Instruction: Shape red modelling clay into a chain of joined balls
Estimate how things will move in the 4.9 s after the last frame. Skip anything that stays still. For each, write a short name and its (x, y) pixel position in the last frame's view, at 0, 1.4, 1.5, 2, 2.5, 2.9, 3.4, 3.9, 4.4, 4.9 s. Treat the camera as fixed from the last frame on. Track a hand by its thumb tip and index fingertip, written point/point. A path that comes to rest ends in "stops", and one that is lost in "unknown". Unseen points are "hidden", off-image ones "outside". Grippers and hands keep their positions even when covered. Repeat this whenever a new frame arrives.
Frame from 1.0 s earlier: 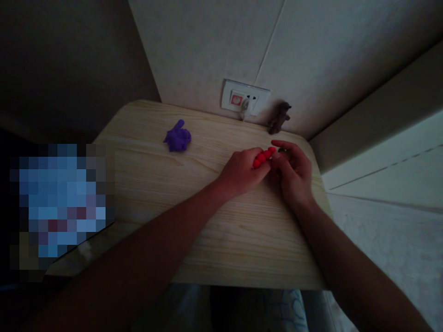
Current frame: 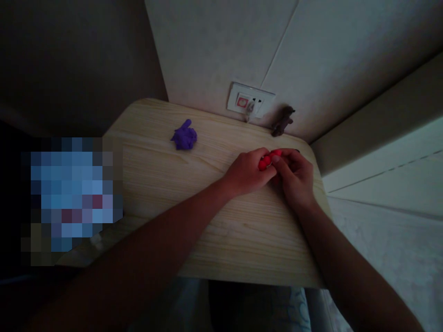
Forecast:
right hand: (272, 155)/(273, 156) (271, 153)/(268, 158) (271, 152)/(267, 159) (270, 153)/(268, 159) (270, 153)/(267, 158) (271, 153)/(268, 159) (272, 153)/(268, 159) (271, 153)/(268, 159) (271, 153)/(268, 159) (284, 149)/(274, 162)

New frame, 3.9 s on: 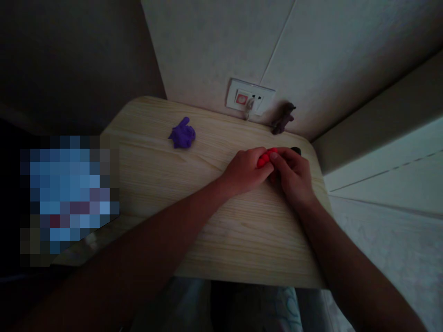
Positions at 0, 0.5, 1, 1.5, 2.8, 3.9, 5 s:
right hand: (269, 150)/(266, 157) (270, 150)/(267, 156) (282, 146)/(273, 160) (276, 148)/(271, 159) stops

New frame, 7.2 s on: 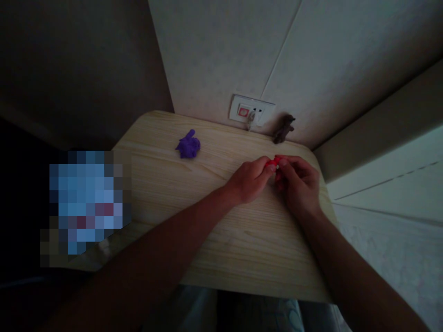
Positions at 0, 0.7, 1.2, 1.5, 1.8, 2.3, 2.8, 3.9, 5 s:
red clay ball chain: (273, 162) (274, 159) (274, 160) (274, 159) (272, 159) (274, 161) (259, 162) (308, 193) (286, 184)
left hand: (278, 165)/(273, 177) (286, 159)/(279, 173) (281, 159)/(283, 171) (282, 159)/(286, 170) (284, 160)/(286, 176) (276, 157)/(276, 171) (265, 158)/(265, 154) (259, 157)/(247, 171) (264, 167)/(245, 180)
right hand: (280, 160)/(276, 160) (279, 164)/(276, 159) (276, 164)/(272, 162) (277, 164)/(274, 163) (279, 164)/(275, 160) (282, 163)/(278, 150) (255, 177)/(266, 171) (313, 204)/(309, 197) (296, 198)/(300, 184)

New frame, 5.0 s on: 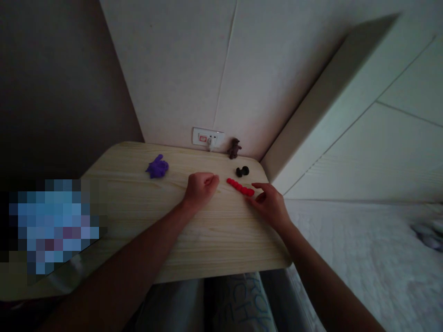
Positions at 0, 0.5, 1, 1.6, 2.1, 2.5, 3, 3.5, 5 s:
red clay ball chain: (241, 188) (244, 186) (252, 186) (251, 184) (256, 198) (246, 199) (240, 185) (249, 184) (250, 188)
left hand: (218, 177)/(206, 189) (217, 176)/(203, 188) (221, 178)/(215, 185) (222, 178)/(217, 183) (228, 183)/(225, 187) (239, 192)/(238, 181) (235, 183)/(230, 178) (220, 173)/(220, 170) (162, 164)/(144, 152)
right hand: (249, 197)/(251, 187) (253, 192)/(253, 186) (259, 195)/(261, 186) (260, 191)/(263, 183) (258, 189)/(253, 179) (240, 188)/(238, 187) (247, 199)/(249, 189) (257, 191)/(258, 189) (199, 182)/(200, 178)

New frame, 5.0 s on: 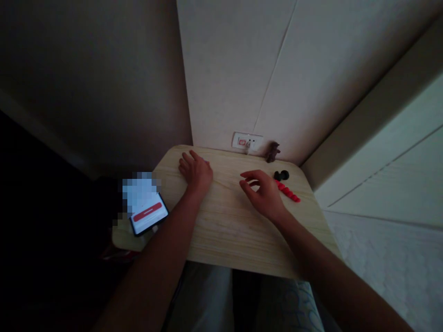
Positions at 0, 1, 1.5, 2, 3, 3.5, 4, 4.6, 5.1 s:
purple clay lump: hidden (259, 172) (256, 170) (256, 174) (259, 168) (257, 167) (251, 164) (252, 167) (256, 170)
left hand: (207, 163)/(194, 152) (263, 172)/(258, 165) (255, 168)/(255, 166) (255, 169)/(254, 171) (260, 170)/(254, 170) (263, 171)/(258, 165) (252, 165)/(250, 170) (254, 169)/(251, 165) (255, 175)/(254, 171)
right hand: (241, 181)/(241, 177) (265, 166)/(255, 163) (257, 170)/(252, 173) (254, 171)/(253, 177) (261, 169)/(258, 168) (261, 169)/(257, 166) (255, 172)/(257, 168) (256, 171)/(256, 171) (255, 170)/(254, 174)

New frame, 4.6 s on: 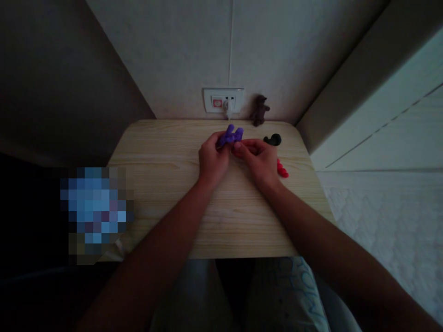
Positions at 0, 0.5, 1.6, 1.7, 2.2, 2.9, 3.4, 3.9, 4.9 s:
purple clay lump: (230, 137) (235, 141) (239, 147) (236, 153) (238, 148) (238, 133) (236, 133) (237, 137) (197, 133)
left hand: (235, 140)/(231, 135) (237, 147)/(236, 143) (232, 133)/(233, 150) (231, 132)/(233, 151) (234, 131)/(234, 145) (238, 133)/(235, 136) (235, 135)/(235, 140) (231, 134)/(233, 142) (197, 120)/(201, 138)
right hand: (235, 143)/(238, 142) (233, 142)/(236, 147) (236, 136)/(239, 152) (237, 135)/(240, 154) (243, 136)/(235, 141) (241, 134)/(242, 128) (234, 141)/(241, 124) (237, 140)/(239, 127) (242, 146)/(238, 143)

